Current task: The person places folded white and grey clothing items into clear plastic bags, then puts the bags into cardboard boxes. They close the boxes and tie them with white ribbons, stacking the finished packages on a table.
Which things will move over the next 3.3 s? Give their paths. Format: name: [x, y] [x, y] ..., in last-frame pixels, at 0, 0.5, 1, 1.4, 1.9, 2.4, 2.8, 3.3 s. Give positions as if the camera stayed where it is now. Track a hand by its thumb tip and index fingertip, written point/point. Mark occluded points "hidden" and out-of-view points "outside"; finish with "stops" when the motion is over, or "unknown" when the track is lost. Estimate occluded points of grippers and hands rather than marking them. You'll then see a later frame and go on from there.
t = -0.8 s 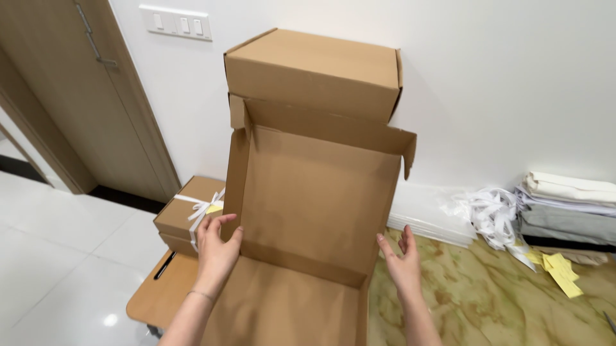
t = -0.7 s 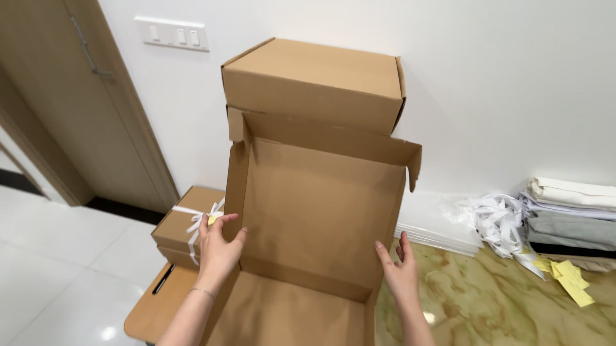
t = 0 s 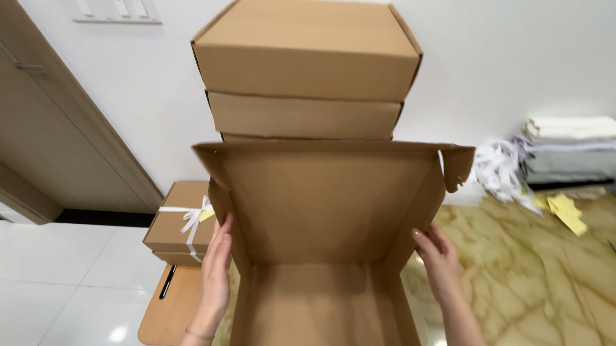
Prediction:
brown cardboard mailer box: [322, 255] outside outside outside [334, 329] [325, 254] [319, 261] [324, 310]
left hand: [227, 237]/[230, 215] outside/[227, 337] outside outside [158, 345]/[195, 291] [214, 255]/[200, 224] [186, 251]/[198, 212] [196, 333]/[188, 281]
right hand: [418, 233]/[419, 217] outside/[482, 340] outside outside outside/[490, 302] [449, 235]/[448, 220] [468, 226]/[442, 204] [464, 314]/[484, 282]

